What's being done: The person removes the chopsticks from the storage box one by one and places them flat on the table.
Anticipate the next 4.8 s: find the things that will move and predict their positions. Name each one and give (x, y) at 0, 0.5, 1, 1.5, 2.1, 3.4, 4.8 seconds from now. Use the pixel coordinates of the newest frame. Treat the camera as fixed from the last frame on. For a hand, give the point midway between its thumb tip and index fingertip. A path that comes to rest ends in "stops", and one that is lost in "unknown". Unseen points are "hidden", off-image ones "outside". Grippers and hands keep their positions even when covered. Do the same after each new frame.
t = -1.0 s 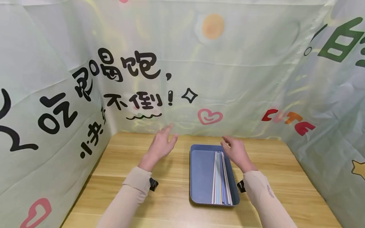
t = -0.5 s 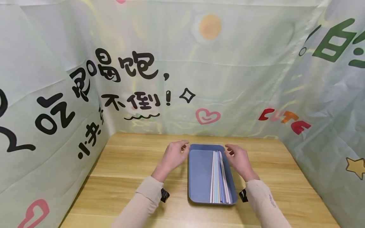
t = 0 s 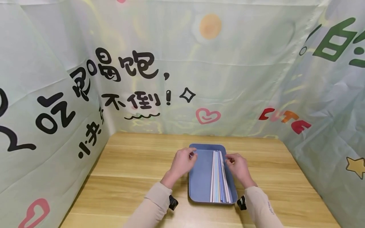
pale pink chopstick: (212, 176) (212, 176) (212, 176) (212, 176) (212, 176) (207, 170) (179, 166)
left hand: (200, 153) (207, 160) (211, 170) (215, 176) (215, 177) (211, 173) (184, 168)

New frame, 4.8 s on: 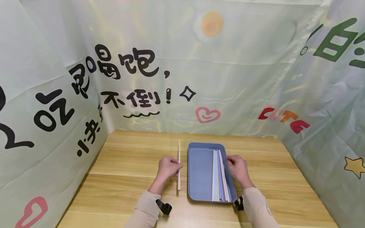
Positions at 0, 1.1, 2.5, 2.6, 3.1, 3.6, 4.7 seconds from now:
pale pink chopstick: (179, 165) (178, 173) stops
left hand: (183, 167) (181, 174) (191, 159) (193, 159) (205, 163) (214, 172) (216, 178)

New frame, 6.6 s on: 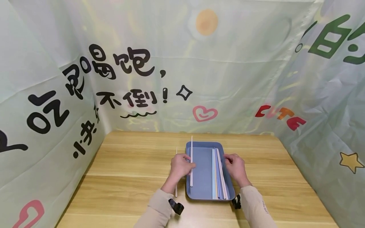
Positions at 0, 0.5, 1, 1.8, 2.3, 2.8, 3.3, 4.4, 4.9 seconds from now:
pale pink chopstick: (192, 161) (181, 164) (172, 168) (169, 172) stops
left hand: (195, 164) (185, 167) (175, 170) (173, 174) (176, 169) (192, 162) (209, 170) (217, 180) (215, 180)

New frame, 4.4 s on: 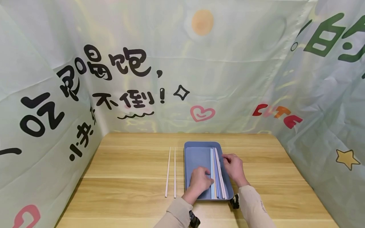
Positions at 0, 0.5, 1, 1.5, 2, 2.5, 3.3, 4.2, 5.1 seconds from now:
light blue chopstick: (212, 174) (210, 173) (207, 173) (203, 167) (187, 161) (171, 161) (161, 169) stops
left hand: (215, 180) (213, 180) (212, 182) (207, 175) (191, 166) (174, 166) (165, 173) (164, 175) (182, 163)

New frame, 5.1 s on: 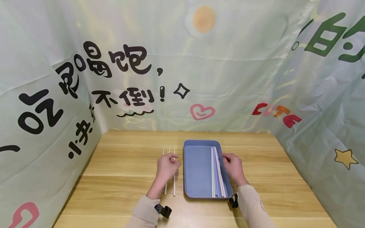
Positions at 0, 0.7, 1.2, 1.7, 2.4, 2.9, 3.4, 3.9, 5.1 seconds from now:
light blue chopstick: (212, 172) (212, 172) (212, 172) (212, 172) (209, 171) (204, 170) (198, 165) (181, 159) (154, 168)
left hand: (182, 161) (205, 167) (214, 177) (217, 179) (210, 181) (208, 180) (203, 174) (185, 166) (157, 173)

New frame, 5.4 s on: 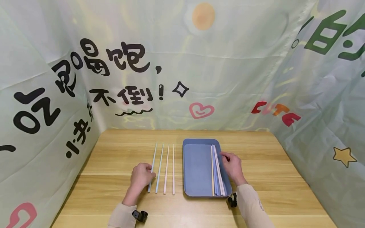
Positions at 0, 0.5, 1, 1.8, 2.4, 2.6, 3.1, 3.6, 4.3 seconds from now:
left hand: (155, 173) (155, 172) (164, 164) (191, 162) (208, 172) (211, 176) (215, 178) (217, 179) (211, 184)

